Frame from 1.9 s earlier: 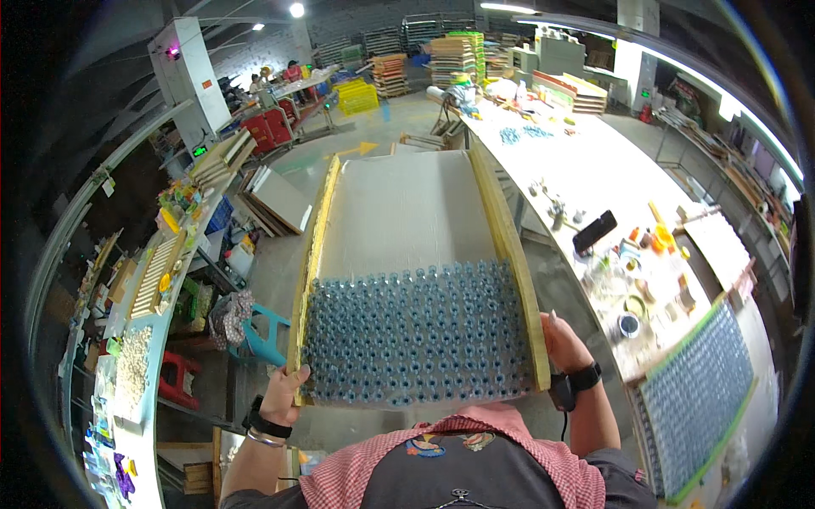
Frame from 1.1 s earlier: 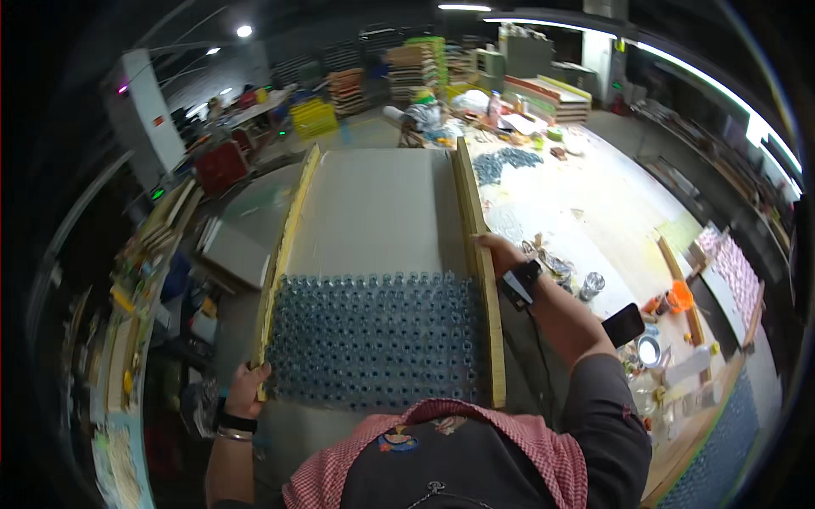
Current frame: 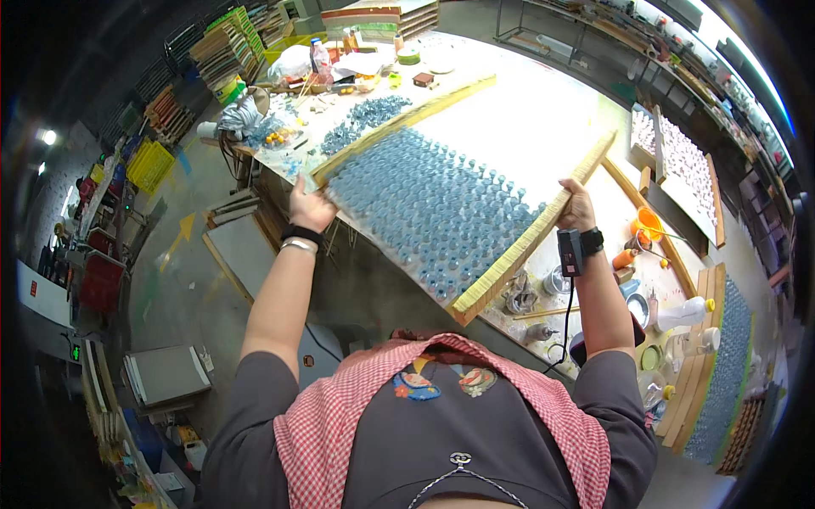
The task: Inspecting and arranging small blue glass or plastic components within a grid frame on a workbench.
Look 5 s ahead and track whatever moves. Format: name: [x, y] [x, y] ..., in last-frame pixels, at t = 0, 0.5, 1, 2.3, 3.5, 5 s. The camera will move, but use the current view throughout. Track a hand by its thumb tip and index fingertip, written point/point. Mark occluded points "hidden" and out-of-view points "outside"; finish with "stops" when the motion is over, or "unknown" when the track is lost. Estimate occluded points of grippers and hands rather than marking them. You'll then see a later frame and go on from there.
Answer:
white tray with wooden rails holding blue components: [469, 178] [514, 171] [503, 164] [496, 144] [490, 172] [490, 172]
left hand: [300, 170]/[333, 168] [361, 167]/[369, 170] [309, 417]/[312, 410] [257, 448]/[251, 440] [334, 396]/[334, 394] [330, 416]/[332, 418]
right hand: [560, 174]/[554, 179] [570, 192]/[567, 192] [559, 186]/[553, 191] [550, 192]/[556, 190] [434, 353]/[435, 345] [481, 357]/[484, 354]

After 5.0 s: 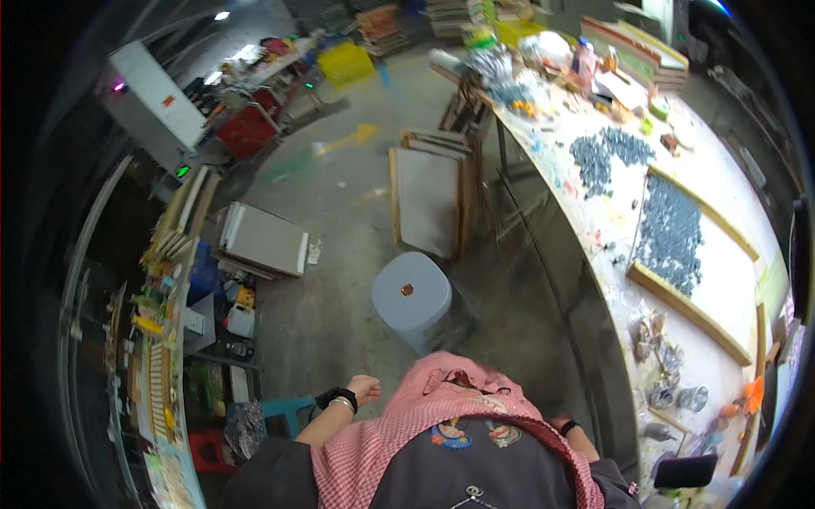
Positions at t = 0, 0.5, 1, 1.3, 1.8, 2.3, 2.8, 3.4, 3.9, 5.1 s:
gray-blue plastic stool: [411, 293] [411, 293] [411, 293] [411, 293] [411, 293] [411, 293] [385, 270] [366, 291] stops
small blue component: hidden hidden [513, 390] [507, 391] [501, 345] [504, 302] hidden hidden hidden hidden
left hand: [378, 379]/[378, 381] [396, 365]/[397, 359] [423, 385]/[427, 376] [424, 383]/[430, 373] [428, 385]/[434, 376] [427, 304]/[431, 317] [370, 297]/[370, 304] [355, 286]/[348, 284] [372, 273]/[363, 269] [455, 264]/[458, 257]
right hand: [550, 429]/[553, 428] [511, 411]/[513, 413] [510, 400]/[515, 399] [505, 394]/[512, 392] [502, 346]/[501, 346] [506, 301]/[502, 302] [533, 299]/[534, 299] [528, 277]/[529, 272] [529, 268]/[531, 266] [458, 262]/[456, 257]

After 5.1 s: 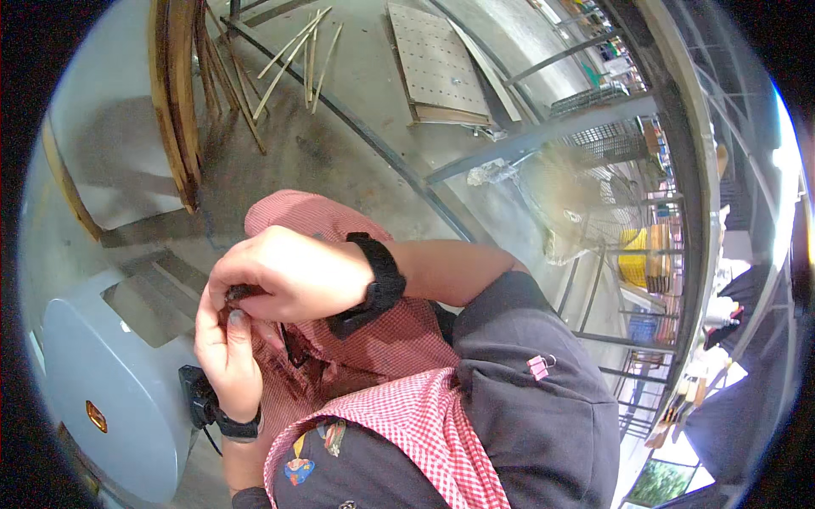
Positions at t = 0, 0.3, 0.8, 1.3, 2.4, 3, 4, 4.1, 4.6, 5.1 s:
small blue component: hidden hidden hidden hidden hidden hidden [209, 199] [207, 198] [233, 170] hidden
handful of small blue components: [236, 299] [204, 308] [181, 286] hidden [260, 158] [290, 181] [297, 189] [296, 192] [259, 211] [270, 282]
left hand: [236, 307]/[225, 267] [203, 306]/[194, 276] [180, 279]/[172, 272] [180, 218]/[171, 216] [240, 161]/[256, 153] [266, 180]/[282, 171] [276, 191]/[284, 185] [276, 193]/[284, 188] [240, 215]/[248, 204] [244, 227]/[251, 201]
right hand: [244, 309]/[224, 296] [304, 125]/[300, 122] [375, 110]/[374, 110] [456, 84]/[461, 75] [303, 96]/[283, 88] [260, 119]/[248, 120] [227, 193]/[213, 199] [224, 193]/[209, 198] [238, 174]/[234, 174] [283, 193]/[279, 197]

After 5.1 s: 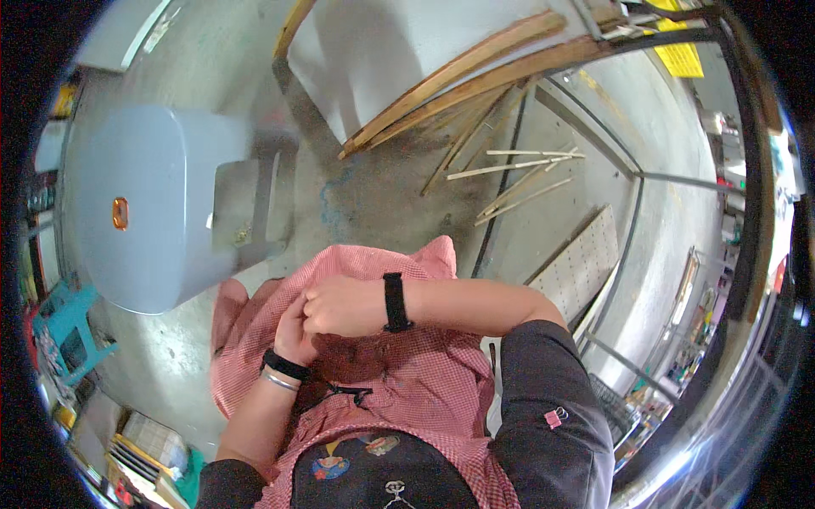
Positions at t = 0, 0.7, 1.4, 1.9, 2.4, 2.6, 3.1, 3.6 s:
gray-blue plastic stool: [146, 210] [146, 213] [191, 248] [389, 352] [426, 443] stops
handful of small blue components: [274, 353] [215, 449] [198, 502] outside outside outside [651, 419] hidden
left hand: [302, 292]/[320, 287] [197, 423]/[211, 437] [185, 483]/[192, 491] [200, 499]/[208, 506] outside outside [671, 412]/[664, 409] [702, 333]/[673, 306]
right hand: [328, 329]/[325, 325] [196, 301]/[216, 232] [269, 284]/[300, 257] [405, 379]/[399, 370] [389, 433]/[388, 432] [382, 464]/[380, 464] [337, 462]/[336, 460] [325, 508]/[325, 502]

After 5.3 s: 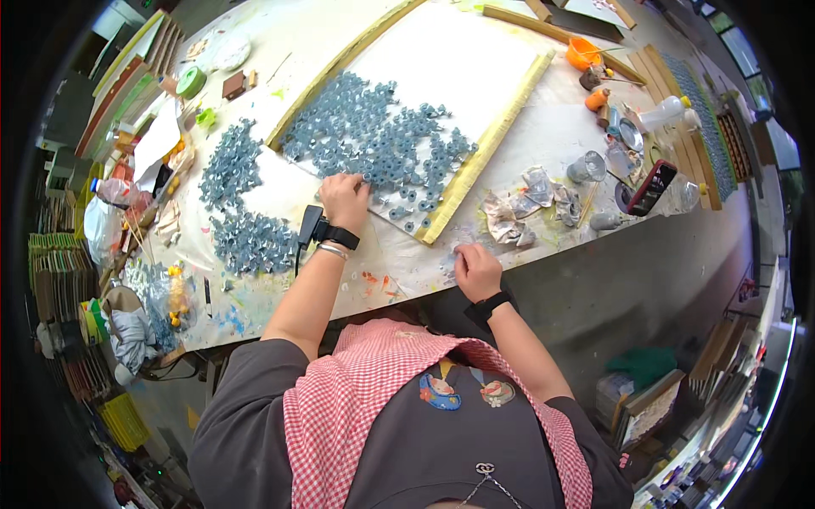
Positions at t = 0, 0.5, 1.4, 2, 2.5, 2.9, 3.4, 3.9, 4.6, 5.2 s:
small blue component: hidden [390, 60] [425, 52] stops
left hand: [364, 187]/[361, 182] [383, 72]/[381, 69] [418, 61]/[409, 56] [393, 91]/[384, 84] [422, 71]/[417, 67] [423, 62]/[419, 60] [420, 65]/[418, 65] [432, 63]/[428, 62] [431, 61]/[425, 62] [406, 67]/[400, 64]

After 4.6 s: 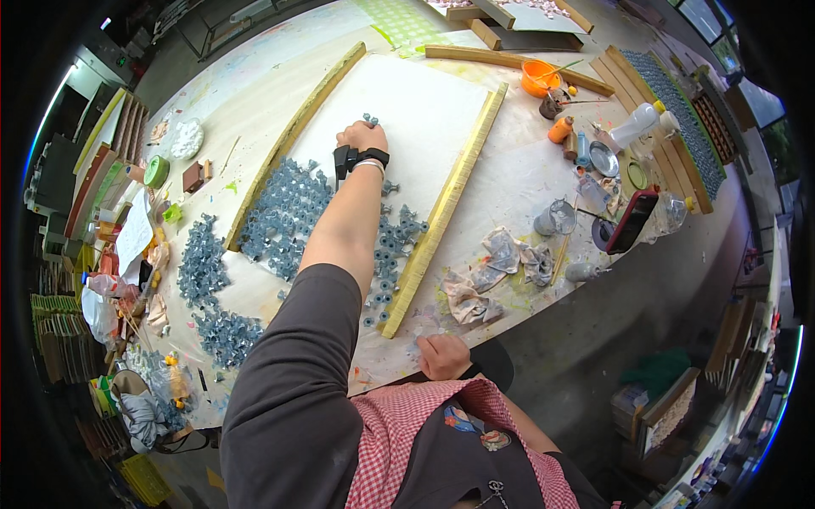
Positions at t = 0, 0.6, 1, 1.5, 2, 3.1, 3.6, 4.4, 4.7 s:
small blue component: hidden hidden hidden [359, 161] [358, 160] [389, 125] [386, 128] stops
left hand: [375, 128]/[370, 129] [350, 141]/[344, 137] [347, 151]/[341, 145] [351, 163]/[350, 151] [349, 159]/[348, 161] [388, 132]/[383, 131] [388, 134]/[383, 134] [427, 213]/[409, 202] [427, 255]/[425, 244]

